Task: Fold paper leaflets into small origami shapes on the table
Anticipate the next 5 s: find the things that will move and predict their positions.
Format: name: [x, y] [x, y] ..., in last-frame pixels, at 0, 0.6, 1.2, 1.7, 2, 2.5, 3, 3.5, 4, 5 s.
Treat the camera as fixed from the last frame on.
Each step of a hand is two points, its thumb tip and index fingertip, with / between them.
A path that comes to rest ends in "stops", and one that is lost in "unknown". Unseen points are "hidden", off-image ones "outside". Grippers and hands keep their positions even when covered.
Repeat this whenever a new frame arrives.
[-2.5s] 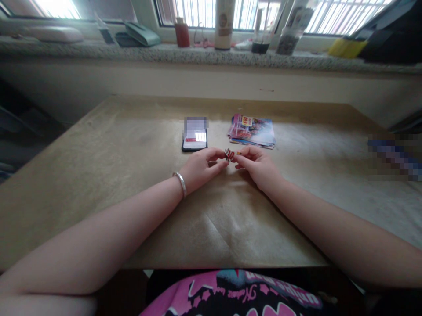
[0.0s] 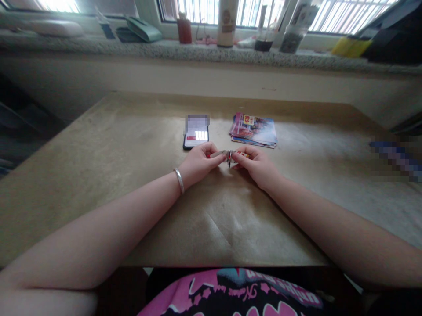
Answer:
small origami paper crane: [229, 157] [230, 158] [232, 157] [232, 155] [232, 155] [232, 155] [231, 153] [247, 131] [226, 148] [233, 144]
left hand: [228, 157]/[215, 160] [231, 157]/[221, 161] [228, 154]/[218, 161] [229, 154]/[217, 160] [229, 153]/[217, 160] [229, 153]/[217, 160] [225, 147]/[221, 158] [215, 138]/[214, 147] [211, 128]/[218, 151] [224, 144]/[224, 153]
right hand: [231, 155]/[235, 159] [229, 157]/[234, 163] [233, 155]/[241, 160] [235, 156]/[240, 159] [237, 154]/[241, 159] [239, 153]/[243, 158] [236, 151]/[233, 153] [240, 144]/[243, 151] [231, 149]/[231, 151] [236, 145]/[233, 146]

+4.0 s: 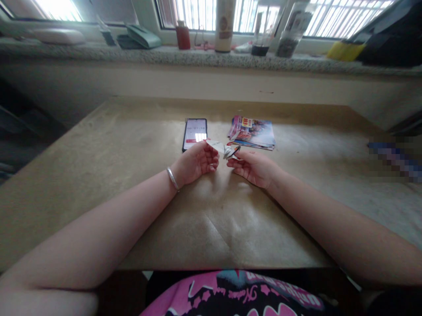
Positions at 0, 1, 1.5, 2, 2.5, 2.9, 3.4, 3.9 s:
small origami paper crane: [225, 151] [232, 146] [229, 144] [229, 146] [227, 143] [224, 143] [231, 136] [218, 127]
left hand: [210, 131]/[217, 154] [223, 147]/[223, 156] [219, 146]/[217, 152] [220, 146]/[218, 153] [218, 148]/[218, 152] [221, 152]/[222, 154] [223, 162]/[221, 167] [219, 166]/[221, 168]
right hand: [230, 152]/[230, 154] [234, 147]/[232, 148] [235, 149]/[233, 148] [232, 146]/[231, 150] [235, 146]/[238, 144] [234, 146]/[233, 147] [237, 138]/[241, 145] [225, 126]/[224, 127]

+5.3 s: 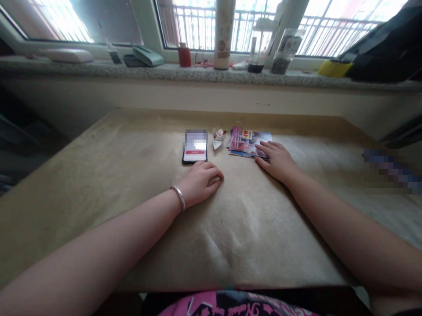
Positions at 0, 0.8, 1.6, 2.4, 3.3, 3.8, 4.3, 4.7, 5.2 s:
colorful paper leaflet with red-bordered white back: [252, 140] [257, 142] [249, 155] [245, 180] [250, 198] [248, 197] [245, 196] stops
left hand: [220, 182]/[222, 181] [221, 183]/[223, 181] [221, 183]/[223, 180] [225, 185]/[228, 172] [223, 200]/[238, 196] [221, 191]/[234, 195] [221, 189]/[231, 194] stops
right hand: [257, 158]/[255, 145] [267, 153]/[265, 155] [258, 171]/[255, 172] [265, 188]/[262, 190] [256, 182]/[259, 185] [247, 178]/[248, 181] [240, 175]/[241, 178] stops

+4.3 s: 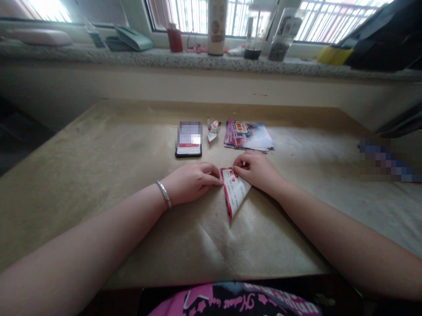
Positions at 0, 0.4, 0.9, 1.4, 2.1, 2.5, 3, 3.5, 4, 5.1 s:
left hand: [213, 182]/[225, 187] [211, 181]/[222, 184] [211, 180]/[222, 184] [214, 181]/[223, 180] [214, 182]/[223, 180] [214, 182]/[223, 180] [213, 183]/[224, 179] [219, 185]/[223, 181] [226, 188]/[222, 182] [226, 187]/[227, 179]
right hand: [234, 167]/[235, 170] [233, 168]/[235, 171] [232, 167]/[237, 172] [232, 168]/[232, 169] [232, 167]/[233, 169] [234, 174]/[231, 174] [236, 178]/[232, 176] [234, 182]/[243, 180] [240, 189]/[247, 182] [238, 187]/[249, 182]

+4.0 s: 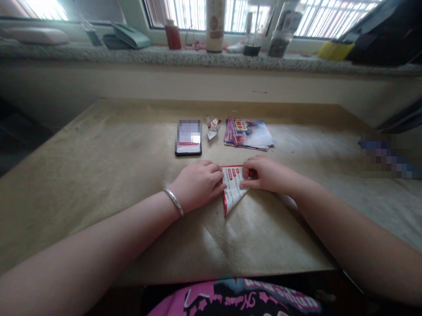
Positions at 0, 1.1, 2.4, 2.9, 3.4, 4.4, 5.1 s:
left hand: [226, 185]/[222, 179] [227, 184]/[227, 176] [229, 192]/[225, 177] stops
right hand: [240, 186]/[248, 179] [239, 184]/[249, 179] [247, 184]/[256, 177] [252, 178]/[263, 172] [256, 172]/[268, 168] [267, 163]/[276, 167] [252, 179]/[262, 174]

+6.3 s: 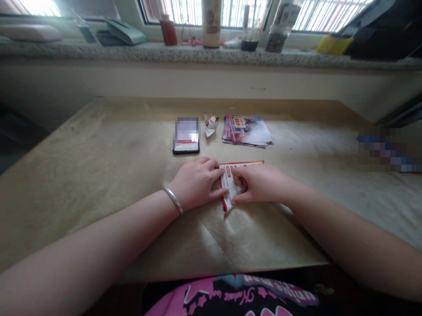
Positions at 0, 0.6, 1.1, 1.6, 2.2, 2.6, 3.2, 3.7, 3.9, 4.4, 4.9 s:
colorful paper leaflet with red-bordered white back: [229, 181] [229, 180] [235, 156] [234, 160] [230, 162] [229, 163] [229, 161] [229, 157] [228, 157] [225, 158] [226, 161]
left hand: [227, 191]/[223, 176] [221, 184]/[221, 173] [223, 179]/[229, 174] [223, 181]/[227, 177] [211, 178]/[213, 178] [204, 179]/[207, 181] [203, 177]/[211, 175] [208, 178]/[216, 177] [208, 178]/[216, 177] [208, 174]/[214, 176] [207, 177]/[208, 178]
right hand: [232, 201]/[241, 186] [239, 198]/[242, 193] [230, 173]/[233, 174] [235, 174]/[231, 174] [235, 174]/[231, 175] [235, 175]/[231, 176] [233, 175]/[225, 178] [229, 175]/[218, 176] [230, 175]/[219, 176] [232, 175]/[221, 175] [245, 172]/[228, 174]

